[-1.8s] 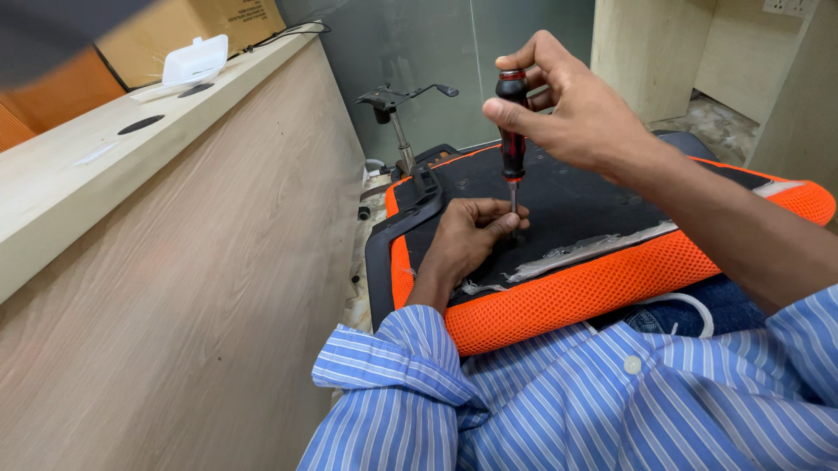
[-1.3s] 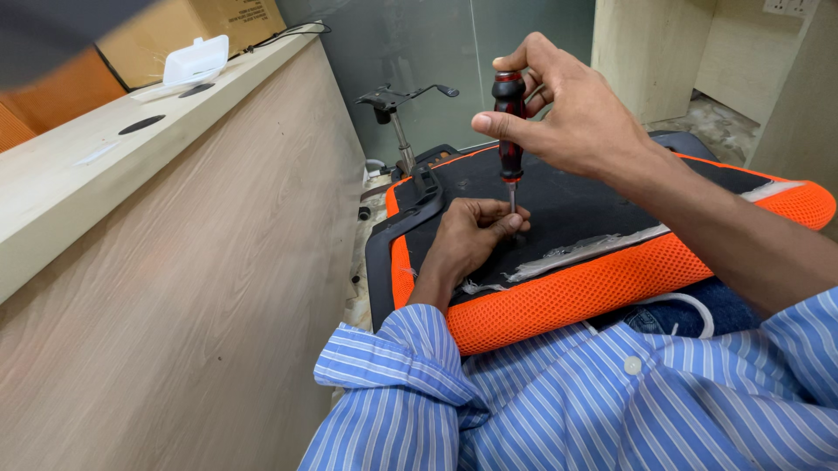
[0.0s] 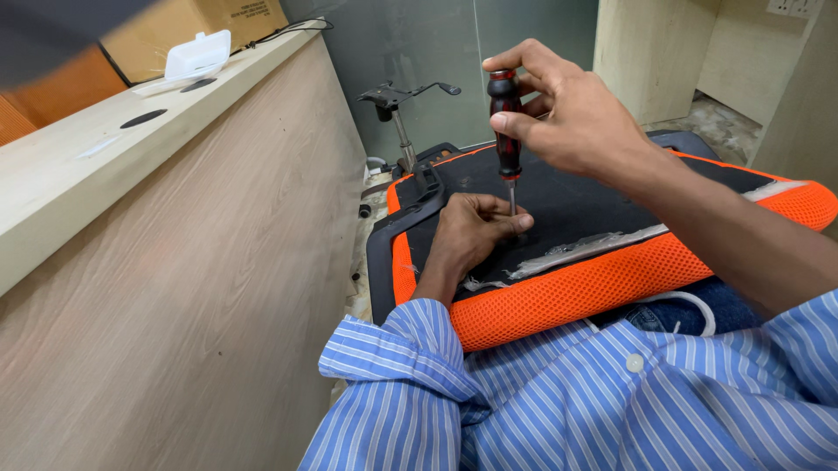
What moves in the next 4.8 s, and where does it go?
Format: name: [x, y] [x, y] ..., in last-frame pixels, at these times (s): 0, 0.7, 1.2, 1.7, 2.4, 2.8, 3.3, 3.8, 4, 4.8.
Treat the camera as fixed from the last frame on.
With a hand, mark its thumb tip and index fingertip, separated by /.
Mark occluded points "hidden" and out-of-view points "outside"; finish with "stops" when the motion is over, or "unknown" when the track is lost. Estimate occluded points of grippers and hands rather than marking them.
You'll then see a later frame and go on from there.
right hand: [494, 122]/[492, 70] [495, 113]/[500, 65] [489, 134]/[501, 78] [497, 124]/[516, 65] [496, 107]/[484, 66] [493, 110]/[475, 67] [488, 135]/[488, 73] [491, 136]/[499, 66] [498, 122]/[491, 65] [493, 114]/[490, 66]

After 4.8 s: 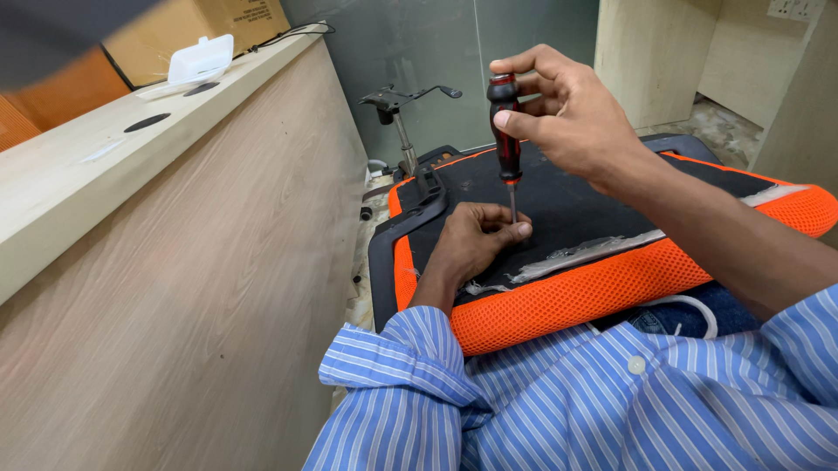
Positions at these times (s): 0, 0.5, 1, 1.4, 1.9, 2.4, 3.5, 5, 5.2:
right hand: [492, 119]/[489, 71] [491, 120]/[500, 72] [481, 143]/[506, 78] [493, 131]/[479, 73] [488, 131]/[491, 76] [480, 130]/[492, 75] [493, 114]/[491, 73] [492, 133]/[505, 82] [496, 118]/[503, 73]

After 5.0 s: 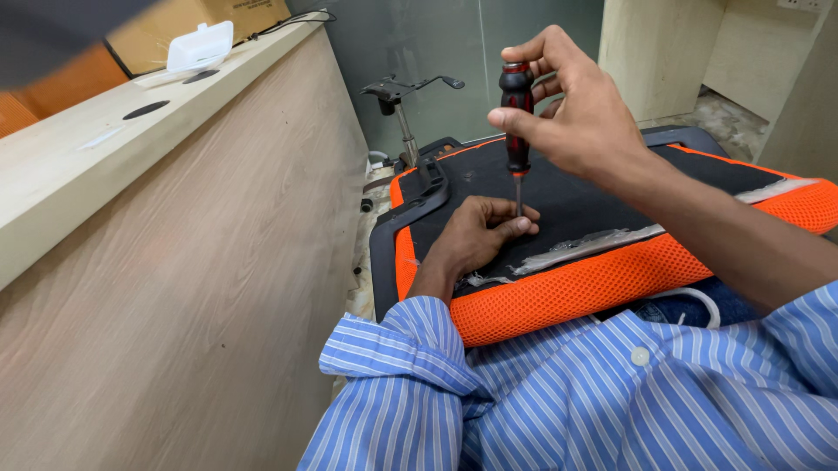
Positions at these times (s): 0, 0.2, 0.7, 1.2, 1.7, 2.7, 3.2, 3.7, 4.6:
right hand: [500, 119]/[514, 66] [505, 103]/[513, 57] [492, 120]/[513, 62] [505, 109]/[517, 62] [508, 120]/[502, 62] [500, 129]/[520, 65] [504, 112]/[513, 63] [486, 125]/[495, 63] [500, 109]/[508, 63]

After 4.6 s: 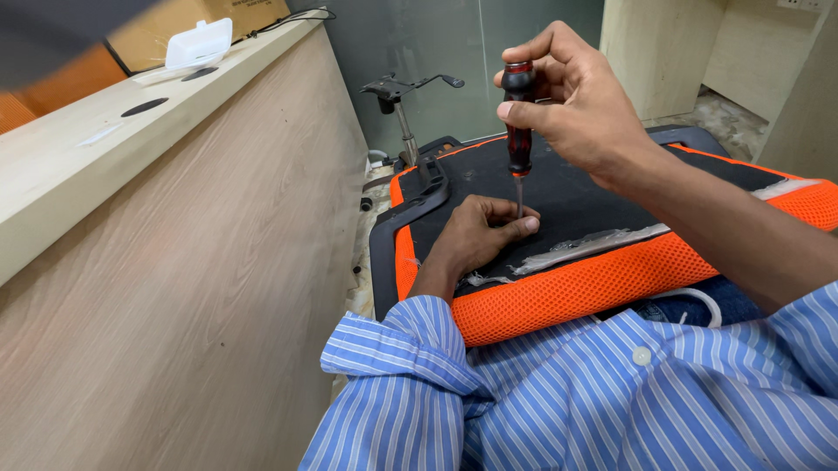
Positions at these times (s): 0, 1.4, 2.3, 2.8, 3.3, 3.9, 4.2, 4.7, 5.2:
right hand: [498, 109]/[506, 62] [500, 121]/[520, 65] [483, 134]/[511, 64] [486, 126]/[518, 61] [493, 114]/[518, 53] [512, 122]/[541, 50] [503, 117]/[548, 52] [492, 118]/[499, 66] [488, 115]/[493, 67]

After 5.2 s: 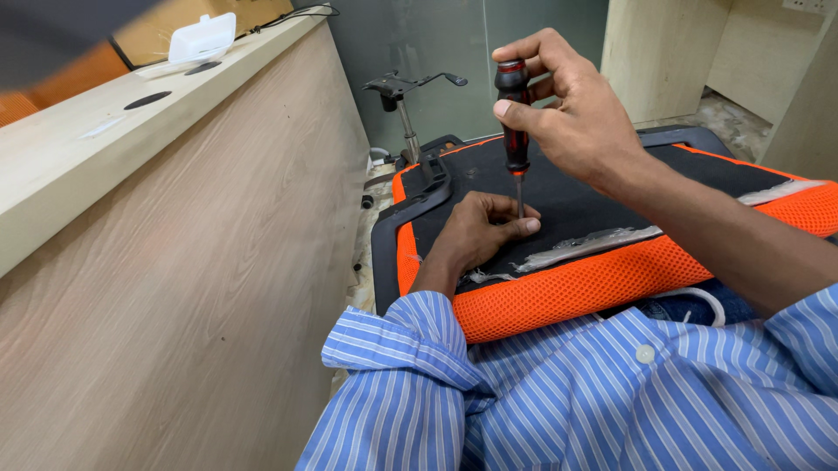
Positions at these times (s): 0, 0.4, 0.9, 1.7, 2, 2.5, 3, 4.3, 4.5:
right hand: [493, 112]/[499, 65] [490, 122]/[523, 52] [502, 96]/[502, 61] [499, 119]/[509, 55] [498, 124]/[522, 58] [497, 114]/[500, 60] [502, 124]/[521, 56] [498, 112]/[506, 61] [498, 114]/[510, 57]

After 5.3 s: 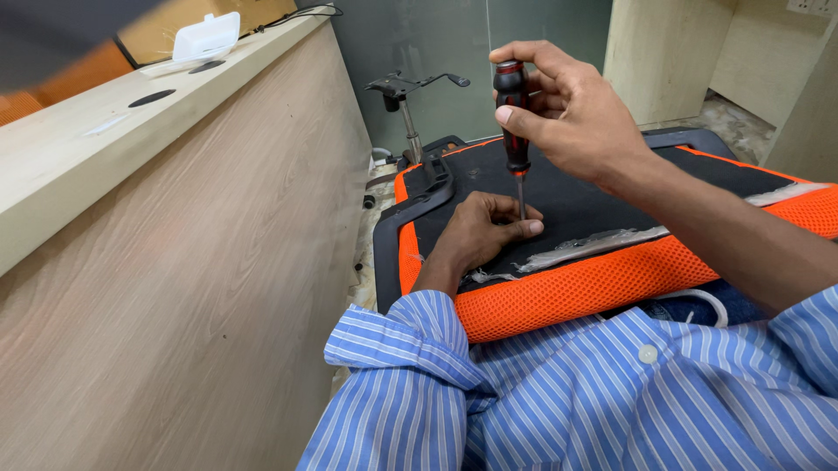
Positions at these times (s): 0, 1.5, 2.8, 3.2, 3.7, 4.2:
right hand: [492, 117]/[491, 57] [510, 111]/[521, 62] [505, 111]/[542, 53] [494, 128]/[527, 65] [509, 111]/[534, 60] [509, 96]/[516, 56]

